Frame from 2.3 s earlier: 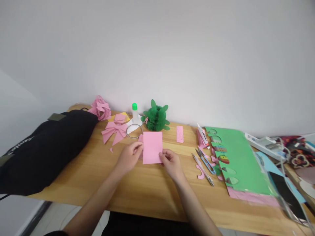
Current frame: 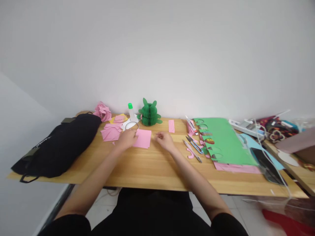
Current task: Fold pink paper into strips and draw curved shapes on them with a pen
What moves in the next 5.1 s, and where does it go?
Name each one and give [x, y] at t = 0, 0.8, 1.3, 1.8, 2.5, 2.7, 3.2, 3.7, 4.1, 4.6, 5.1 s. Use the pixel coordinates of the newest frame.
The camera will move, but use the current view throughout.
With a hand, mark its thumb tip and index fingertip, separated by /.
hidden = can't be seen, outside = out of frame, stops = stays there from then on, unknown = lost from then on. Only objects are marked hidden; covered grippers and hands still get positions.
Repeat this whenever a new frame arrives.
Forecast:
stack of pink paper squares: [143, 138] [149, 140] [152, 136] [160, 134] [153, 143] [152, 143] [156, 141] [157, 141] [160, 139] [175, 146] [209, 141]
left hand: [140, 134]/[138, 131] [148, 138]/[145, 134] [150, 134]/[147, 136] [151, 143]/[150, 136] [138, 142]/[140, 140] [141, 142]/[142, 141] [154, 146]/[153, 142] [154, 147]/[153, 145] [156, 143]/[155, 144] [173, 146]/[169, 141] [177, 143]/[173, 149]
right hand: [155, 134]/[155, 133] [157, 137]/[158, 135] [156, 137]/[156, 134] [162, 137]/[160, 139] [155, 134]/[154, 133] [152, 135]/[152, 134] [156, 144]/[157, 140] [161, 143]/[164, 145] [167, 139]/[166, 142] [180, 142]/[179, 151] [219, 138]/[208, 145]

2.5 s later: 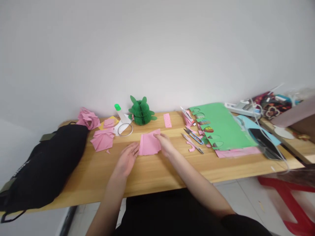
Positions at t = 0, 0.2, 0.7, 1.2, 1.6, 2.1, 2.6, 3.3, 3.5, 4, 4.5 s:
stack of pink paper squares: [150, 144] [150, 143] [153, 143] [155, 141] [157, 140] [175, 144] [209, 132] [227, 115] stops
pink paper sheet: hidden hidden hidden hidden hidden hidden [179, 144] [158, 108] [143, 70] [147, 78] [146, 73]
left hand: [134, 145]/[137, 143] [137, 145]/[138, 143] [152, 147]/[150, 142] [153, 147]/[151, 145] [154, 144]/[153, 144] [172, 144]/[167, 138] [176, 141]/[173, 147] [150, 105]/[147, 112] [132, 62]/[129, 78] [125, 51]/[144, 68] [153, 69]/[147, 61]
right hand: [151, 132]/[150, 132] [148, 134]/[148, 132] [154, 145]/[154, 140] [159, 142]/[162, 143] [164, 137]/[164, 140] [179, 139]/[179, 148] [219, 126]/[208, 135] [173, 100]/[168, 92] [167, 71]/[153, 63] [151, 59]/[153, 73] [156, 40]/[149, 46]

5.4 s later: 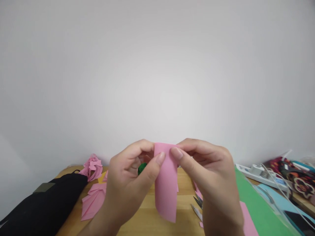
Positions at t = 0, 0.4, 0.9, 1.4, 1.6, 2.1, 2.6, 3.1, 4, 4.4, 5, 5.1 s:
pink paper sheet: [166, 182] [166, 182] [166, 185] [170, 184] [170, 181] [172, 179] [170, 178] [172, 170] [166, 196] [168, 201] [167, 203] [166, 206]
left hand: [163, 152]/[166, 157] [164, 151]/[168, 156] [164, 153]/[168, 158] [159, 149]/[160, 156] [160, 148]/[160, 154] [169, 164]/[171, 166] [169, 167]/[171, 174] [165, 168]/[165, 174] [161, 188]/[161, 198] [158, 192]/[155, 205] [158, 195]/[154, 209] [159, 196]/[154, 209]
right hand: [171, 150]/[169, 157] [170, 150]/[169, 156] [171, 152]/[170, 159] [173, 156]/[173, 165] [174, 155]/[173, 162] [177, 151]/[177, 160] [176, 151]/[178, 160] [182, 151]/[184, 160] [167, 183]/[168, 190] [173, 188]/[173, 194] [170, 188]/[176, 192] [169, 189]/[174, 197]

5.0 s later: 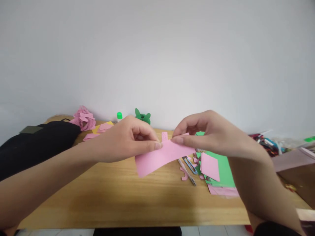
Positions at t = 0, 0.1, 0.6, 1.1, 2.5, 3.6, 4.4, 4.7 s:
pink paper sheet: [165, 153] [163, 155] [169, 153] [175, 156] [159, 171] [159, 171] [147, 167] [147, 167]
white and grey pen: [187, 172] [187, 172] [187, 172] [187, 172] [186, 170] [177, 174] [153, 174] [159, 174]
left hand: [159, 145]/[152, 155] [160, 146]/[153, 155] [164, 144]/[163, 152] [149, 157]/[152, 162] [156, 187]/[154, 192] [145, 183]/[148, 185] [138, 169]/[143, 167] [139, 172]/[142, 167]
right hand: [174, 140]/[178, 144] [171, 141]/[176, 148] [175, 140]/[184, 150] [179, 147]/[190, 153] [181, 160]/[182, 161] [172, 172]/[171, 171] [147, 176]/[148, 168] [149, 166]/[151, 166]

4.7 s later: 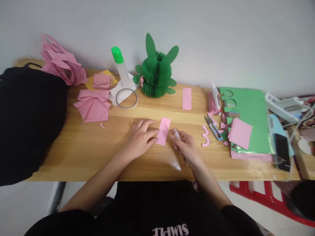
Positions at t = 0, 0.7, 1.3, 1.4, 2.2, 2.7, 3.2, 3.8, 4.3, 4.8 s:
pink paper sheet: [163, 131] [165, 133] [167, 136] [167, 135] [169, 135] [169, 136] [170, 140] [171, 137] [171, 144] [172, 144]
white and grey pen: [180, 141] [209, 141] [210, 185] [211, 185] [175, 153] [175, 153] [202, 148] [204, 152] [192, 136] [197, 138]
wavy pink paper cutout: [205, 136] [205, 136] [197, 159] [195, 163] [168, 137] [169, 137] [181, 134] [184, 141] [181, 147] [180, 144]
left hand: [155, 137]/[158, 132] [165, 138]/[161, 123] [166, 144]/[168, 134] [165, 143]/[167, 133] [163, 138]/[164, 134] [162, 137]/[164, 134] [161, 142]/[168, 136] [169, 145]/[164, 144] [164, 148]/[165, 142] [165, 146]/[168, 143]
right hand: [169, 135]/[168, 131] [204, 140]/[204, 134] [199, 179]/[196, 163] [202, 181]/[196, 167] [170, 148]/[166, 144] [170, 149]/[169, 146] [194, 137]/[193, 144] [194, 141]/[198, 148] [183, 139]/[190, 144] [188, 140]/[192, 145]

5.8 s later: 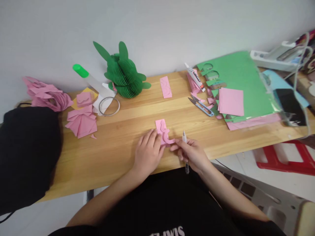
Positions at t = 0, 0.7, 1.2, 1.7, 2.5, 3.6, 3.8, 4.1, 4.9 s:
white and grey pen: [186, 151] [179, 145] [179, 147] [175, 157] stops
left hand: [163, 144]/[162, 137] [161, 140]/[164, 132] [161, 139]/[163, 132] [164, 139]/[163, 132] [160, 137]/[163, 130] stops
right hand: [174, 138]/[173, 144] [169, 144]/[172, 153] [170, 146]/[170, 150] [171, 153]/[166, 147] [172, 156]/[166, 147] [171, 156]/[165, 147] [171, 156]/[166, 148] [171, 156]/[165, 148] [171, 154]/[166, 145]

